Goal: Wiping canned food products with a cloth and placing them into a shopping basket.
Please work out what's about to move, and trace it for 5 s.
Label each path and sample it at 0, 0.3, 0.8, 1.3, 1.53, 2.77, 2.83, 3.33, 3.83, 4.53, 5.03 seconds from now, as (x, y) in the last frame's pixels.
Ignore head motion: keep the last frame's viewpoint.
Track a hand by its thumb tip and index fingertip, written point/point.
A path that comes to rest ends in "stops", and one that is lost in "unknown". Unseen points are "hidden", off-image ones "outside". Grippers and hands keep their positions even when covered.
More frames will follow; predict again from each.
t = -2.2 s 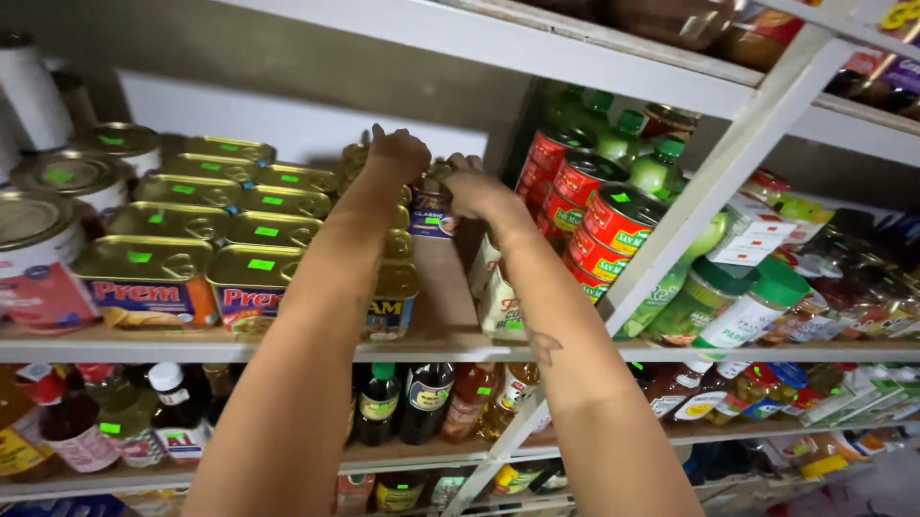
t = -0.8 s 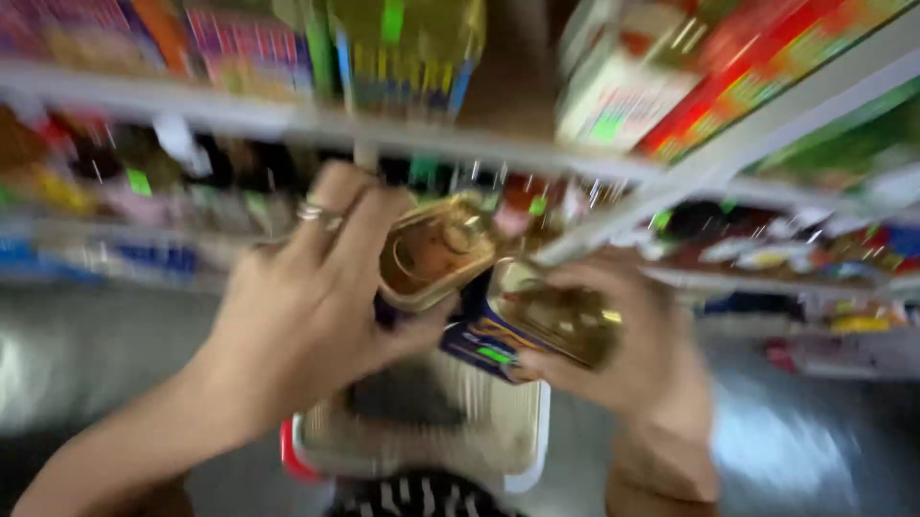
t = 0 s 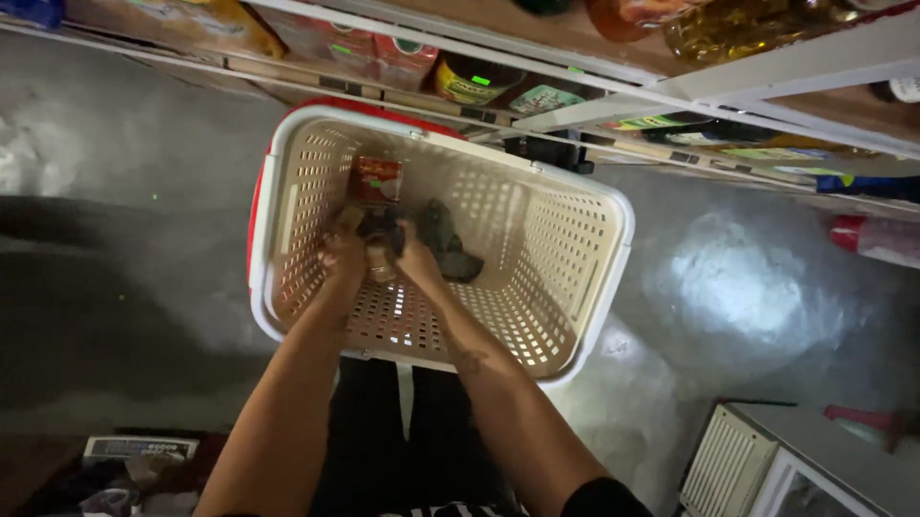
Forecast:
blue Founders Classic can: (379, 250) (362, 243) (362, 243) (362, 243) (362, 243) (362, 243) (362, 243) (362, 243) hidden hidden (382, 234)
blue can with gold lid: (349, 224) (359, 207) (356, 211) stops
gray cloth: (444, 241) (437, 236) (468, 282) outside outside outside outside outside outside (464, 261) (427, 268)
left hand: (365, 238)/(350, 210) (375, 231)/(368, 203) (467, 278)/(464, 226) unknown
right hand: (403, 246)/(407, 218) (430, 250)/(420, 254) (525, 257)/(524, 249) unknown

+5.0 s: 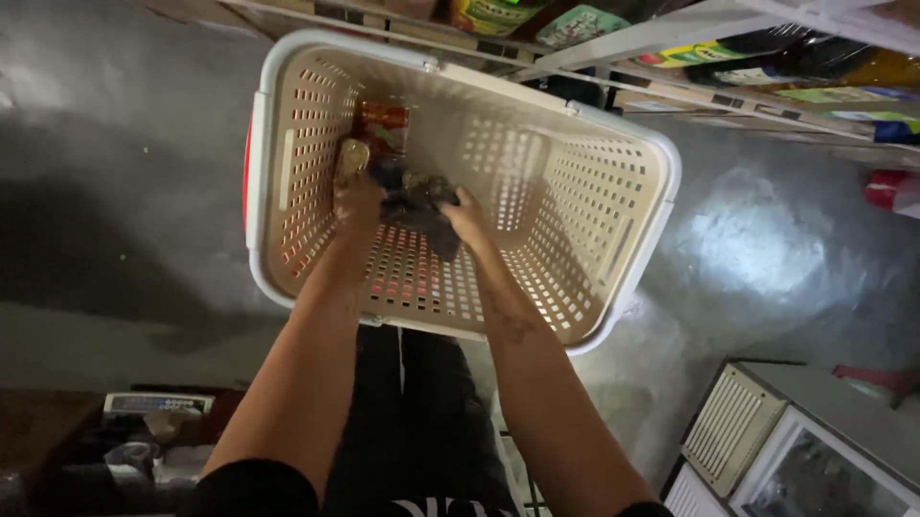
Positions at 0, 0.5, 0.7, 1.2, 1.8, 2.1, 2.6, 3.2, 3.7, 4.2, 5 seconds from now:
blue Founders Classic can: (385, 187) (452, 228) (497, 190) (532, 162) (526, 165) (580, 189) (672, 164) (634, 186) (611, 200) (596, 203) (635, 210)
gray cloth: (431, 218) (475, 198) (565, 180) (807, 260) (609, 107) (697, 143) (776, 210) (713, 182) (675, 155) (693, 255) (615, 331)
left hand: (369, 187)/(362, 178) (428, 244)/(454, 214) (470, 228)/(474, 167) (550, 212)/(549, 127) (539, 211)/(541, 153) (628, 206)/(597, 133) (673, 180)/(695, 138) (635, 234)/(651, 182) (627, 264)/(659, 206) (632, 251)/(678, 176) (647, 143)/(616, 107)
right hand: (443, 204)/(448, 191) (497, 208)/(477, 191) (546, 219)/(544, 182) (876, 337)/(885, 279) (613, 204)/(614, 153) (690, 216)/(696, 162) (704, 255)/(727, 191) (681, 259)/(698, 208) (751, 170)/(734, 140) (684, 257)/(697, 252) (779, 246)/(723, 183)

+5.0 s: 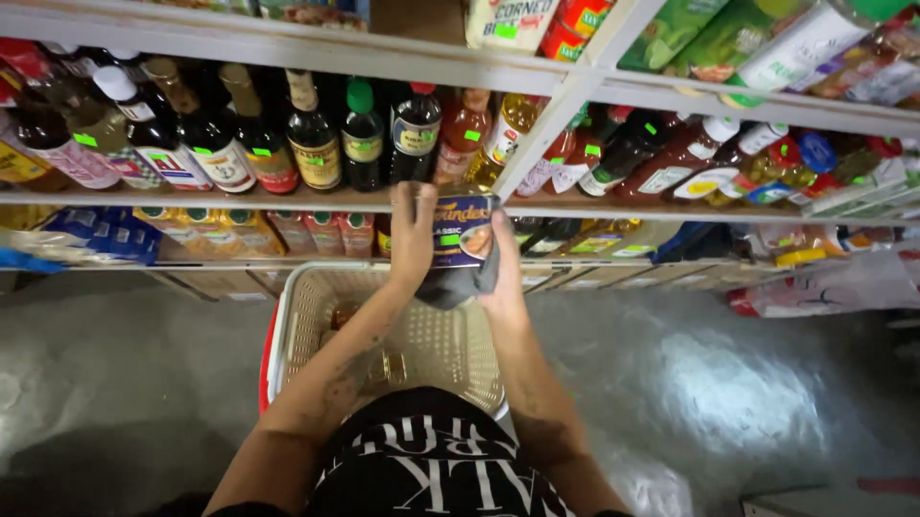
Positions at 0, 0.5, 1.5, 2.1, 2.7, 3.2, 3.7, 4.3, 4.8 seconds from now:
blue Founders Classic can: (459, 233) (450, 232) (444, 221) (422, 250) (385, 207) (399, 236) (405, 238) (405, 211) (420, 231)
gray cloth: (460, 283) (478, 222) (511, 204) (429, 180) (430, 180) (408, 186) (413, 190) (443, 235) (454, 265)
left hand: (428, 188)/(426, 188) (432, 201)/(460, 205) (457, 259)/(435, 174) (432, 239)/(430, 201) (357, 189)/(422, 175) (420, 251)/(408, 181) (414, 250)/(407, 185) (390, 192)/(389, 159) (400, 204)/(408, 188)
right hand: (495, 209)/(469, 197) (485, 198)/(466, 186) (515, 215)/(521, 188) (442, 209)/(439, 199) (423, 230)/(427, 190) (429, 209)/(436, 194) (408, 197)/(414, 189) (436, 199)/(414, 173) (444, 200)/(436, 177)

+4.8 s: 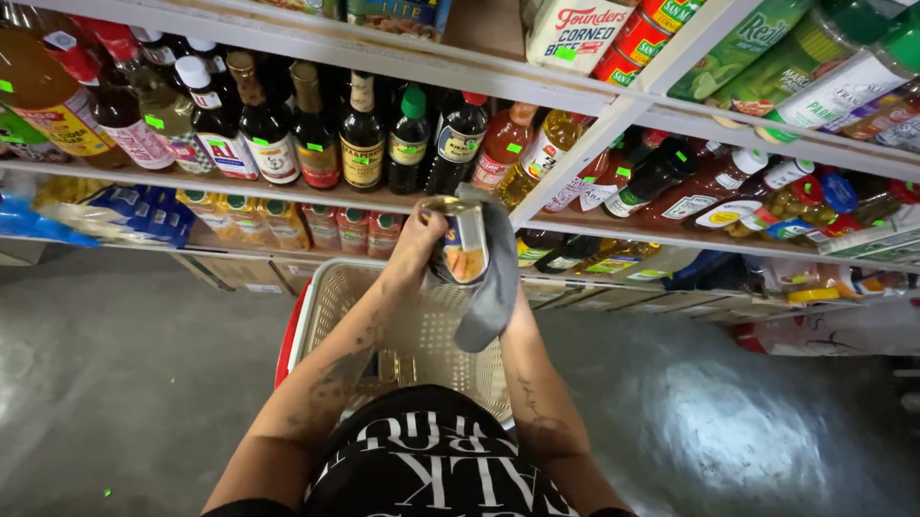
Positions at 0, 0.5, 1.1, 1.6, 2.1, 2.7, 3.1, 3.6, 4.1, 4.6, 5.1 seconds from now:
blue Founders Classic can: (460, 241) (436, 211) (435, 209) (428, 229) (418, 208) (410, 212) (405, 215) (404, 226) (394, 261) (342, 250) (200, 189)
gray cloth: (492, 276) (511, 226) (506, 231) (445, 228) (457, 193) (427, 211) (424, 231) (423, 206) (430, 241) (407, 260) (270, 200)
left hand: (444, 214)/(450, 200) (414, 199)/(429, 208) (449, 230)/(427, 196) (444, 237)/(428, 198) (433, 198)/(426, 197) (406, 192)/(411, 181) (384, 189)/(412, 178) (425, 261)/(370, 154) (421, 299)/(344, 200) (319, 241)/(339, 223) (180, 187)/(206, 170)
right hand: (489, 213)/(482, 191) (522, 217)/(538, 186) (533, 179)/(529, 177) (444, 212)/(459, 204) (457, 213)/(473, 194) (433, 234)/(444, 197) (446, 204)/(437, 179) (427, 196)/(429, 181) (437, 239)/(431, 214) (399, 254)/(418, 206) (302, 161)/(307, 157)

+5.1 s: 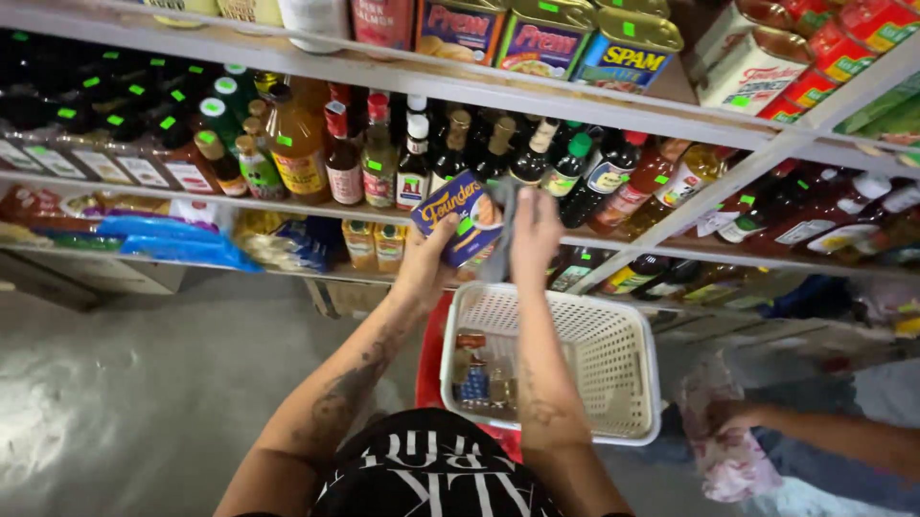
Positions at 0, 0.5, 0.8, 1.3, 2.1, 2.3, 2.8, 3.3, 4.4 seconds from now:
blue Founders Classic can: (459, 220) (467, 219) (472, 219) (470, 199) (462, 246) (460, 257) (470, 263) (477, 255) (456, 212)
gray cloth: (499, 230) (488, 198) (525, 228) (496, 229) (473, 219) (473, 240) (504, 231) (496, 237) (476, 294)
left hand: (451, 218)/(458, 206) (462, 248)/(457, 217) (473, 225)/(463, 200) (453, 199)/(463, 189) (432, 201)/(473, 205) (436, 215)/(476, 216) (458, 230)/(474, 222) (490, 298)/(471, 204) (413, 201)/(439, 177)
right hand: (536, 196)/(531, 194) (449, 219)/(445, 203) (556, 185)/(540, 186) (506, 203)/(526, 181) (473, 214)/(467, 200) (482, 201)/(486, 172) (539, 183)/(535, 185) (484, 218)/(492, 214) (510, 223)/(497, 210)

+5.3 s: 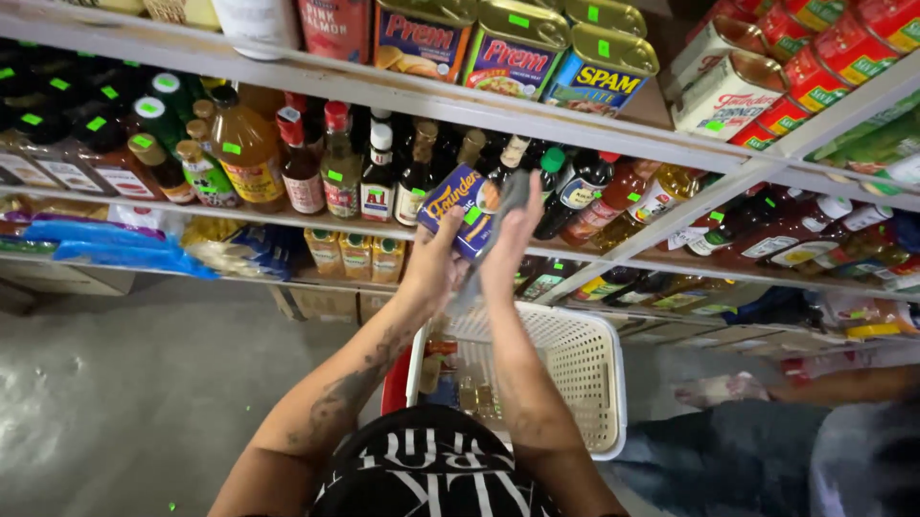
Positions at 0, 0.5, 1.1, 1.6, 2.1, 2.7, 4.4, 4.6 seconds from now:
blue Founders Classic can: (461, 211) (460, 221) (489, 219) (528, 231) (804, 61) outside hidden hidden
gray cloth: (497, 230) (483, 228) (530, 210) (555, 238) (875, 144) (812, 44) (562, 386) (533, 399)
left hand: (452, 208)/(456, 203) (455, 212)/(467, 212) (481, 216)/(483, 213) (537, 254)/(519, 206) (768, 111)/outside outside (480, 369)/(482, 366) (468, 392)/(470, 392)
right hand: (519, 215)/(527, 179) (508, 197)/(508, 195) (563, 191)/(550, 198) (569, 192)/(570, 188) (818, 107)/(885, 11) outside (544, 361)/(551, 356) (525, 376)/(524, 368)

